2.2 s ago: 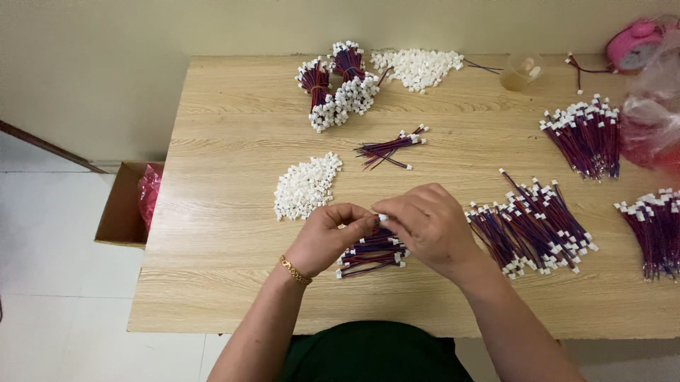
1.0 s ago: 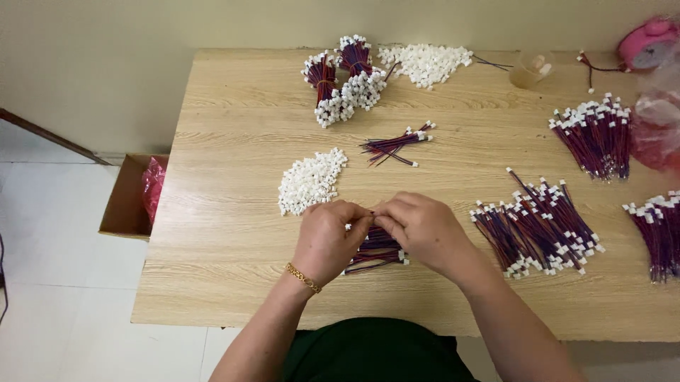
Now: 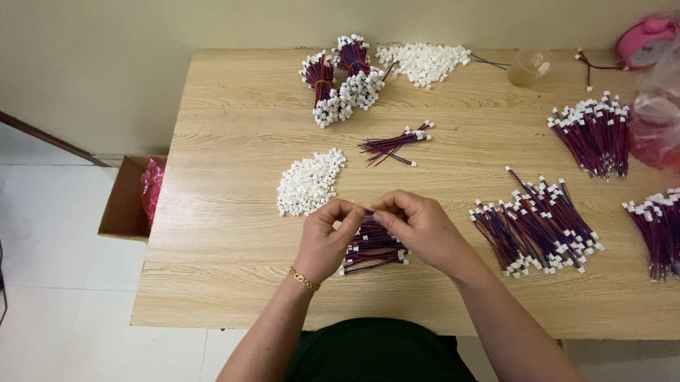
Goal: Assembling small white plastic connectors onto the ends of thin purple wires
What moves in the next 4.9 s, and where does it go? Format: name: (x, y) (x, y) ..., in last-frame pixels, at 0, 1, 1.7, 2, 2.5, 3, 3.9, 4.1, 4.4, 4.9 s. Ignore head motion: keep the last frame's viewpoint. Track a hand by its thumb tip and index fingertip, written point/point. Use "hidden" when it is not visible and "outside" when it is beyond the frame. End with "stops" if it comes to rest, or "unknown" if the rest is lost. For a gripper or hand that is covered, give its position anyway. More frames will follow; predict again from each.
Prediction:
left hand: (361, 210)/(364, 212) (326, 190)/(326, 180) (337, 196)/(332, 190) (339, 190)/(337, 191) (344, 191)/(343, 194) (351, 201)/(357, 193) (357, 212)/(363, 206) (356, 212)/(363, 205) (357, 213)/(363, 206) (363, 215)/(368, 210)

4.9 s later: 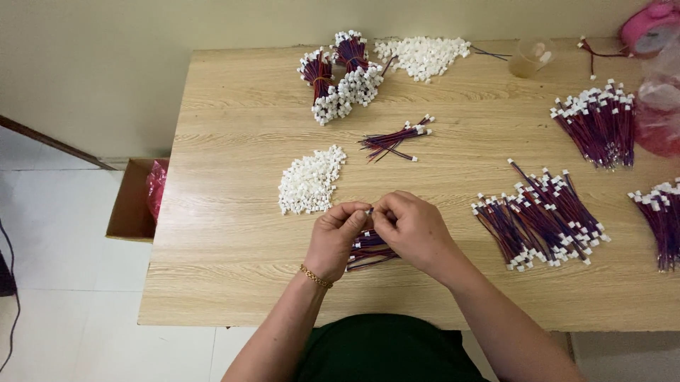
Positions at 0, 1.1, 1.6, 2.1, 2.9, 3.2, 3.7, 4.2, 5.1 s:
purple and red wire pair with white plug: (395, 152) (395, 152) (395, 152) (395, 152) (406, 158) (384, 198) (378, 207) (390, 200) (374, 206)
left hand: (364, 212)/(368, 206) (355, 204)/(361, 200) (357, 206)/(362, 200) (356, 204)/(358, 203) (357, 198)/(359, 182) (387, 207)/(383, 177) (376, 215)/(378, 214) (353, 214)/(357, 214) (362, 209)/(366, 205)
right hand: (375, 213)/(380, 215) (376, 209)/(382, 214) (371, 207)/(376, 211) (372, 199)/(372, 190) (417, 175)/(418, 165) (401, 202)/(399, 185) (398, 210)/(389, 191) (415, 195)/(414, 176) (383, 213)/(381, 214)

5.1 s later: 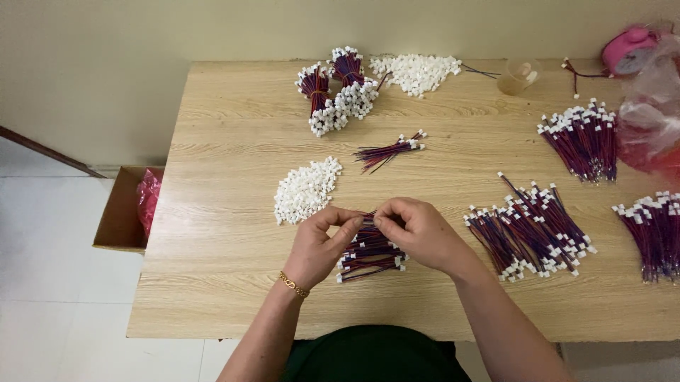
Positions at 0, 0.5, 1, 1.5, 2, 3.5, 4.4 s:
purple and red wire pair with white plug: (371, 215) (365, 214) (353, 237) (354, 230) (366, 217) (368, 226) (364, 228)
left hand: (358, 218)/(363, 215) (349, 217)/(354, 223) (341, 239)/(346, 247) (342, 232)/(344, 240) (329, 201)/(329, 197) (326, 216)/(323, 219) (322, 223)/(320, 221)
right hand: (379, 223)/(377, 224) (370, 218)/(365, 213) (358, 237)/(352, 233) (357, 231)/(353, 228) (365, 223)/(364, 222) (367, 230)/(366, 230) (365, 232)/(361, 233)

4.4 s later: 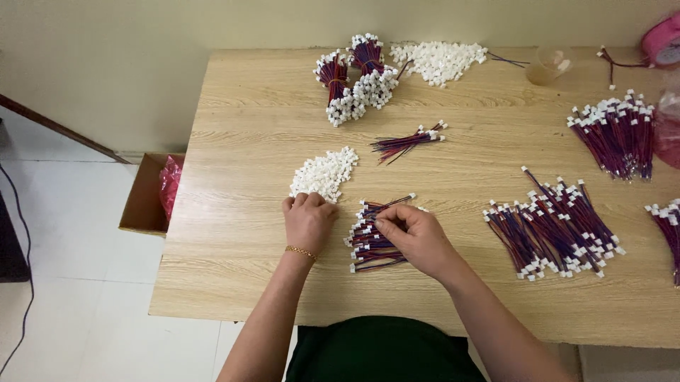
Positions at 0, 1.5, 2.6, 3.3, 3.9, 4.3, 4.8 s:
left hand: (337, 214)/(335, 211) (370, 221)/(373, 220) (361, 218)/(366, 212) (365, 222)/(369, 216) (370, 222)/(373, 217) (358, 211)/(365, 209) (361, 214)/(366, 211)

